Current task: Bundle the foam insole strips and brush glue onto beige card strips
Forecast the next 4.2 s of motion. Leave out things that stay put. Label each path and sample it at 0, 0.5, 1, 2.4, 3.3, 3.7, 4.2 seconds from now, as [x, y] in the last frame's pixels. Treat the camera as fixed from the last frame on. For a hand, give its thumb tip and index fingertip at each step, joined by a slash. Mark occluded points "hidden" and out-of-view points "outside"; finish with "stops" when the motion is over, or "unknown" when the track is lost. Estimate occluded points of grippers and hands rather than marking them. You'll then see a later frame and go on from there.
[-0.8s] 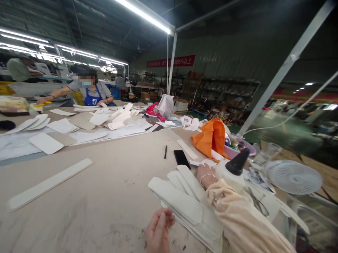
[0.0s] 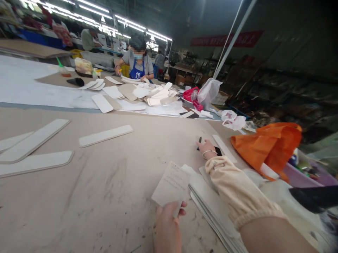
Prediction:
small paper card: [171, 186] [155, 194] [151, 201] [148, 192] stops
black pen: [200, 143] [200, 136] [233, 201] [173, 182] stops
left hand: [175, 201]/[174, 197] [164, 200]/[167, 193] [184, 201]/[188, 204] [165, 226]/[162, 207] [167, 227]/[163, 206] stops
right hand: [200, 140]/[201, 141] [200, 142]/[196, 137] [235, 218]/[240, 218] [154, 181]/[156, 182] stops

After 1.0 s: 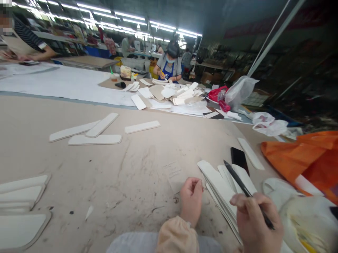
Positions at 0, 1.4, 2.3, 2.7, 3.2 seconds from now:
black pen: [248, 194] [189, 170] stops
left hand: [201, 183]/[204, 186] [184, 199]/[182, 187] [185, 200]/[183, 186] stops
right hand: [244, 198]/[249, 200] [177, 166]/[179, 168] stops

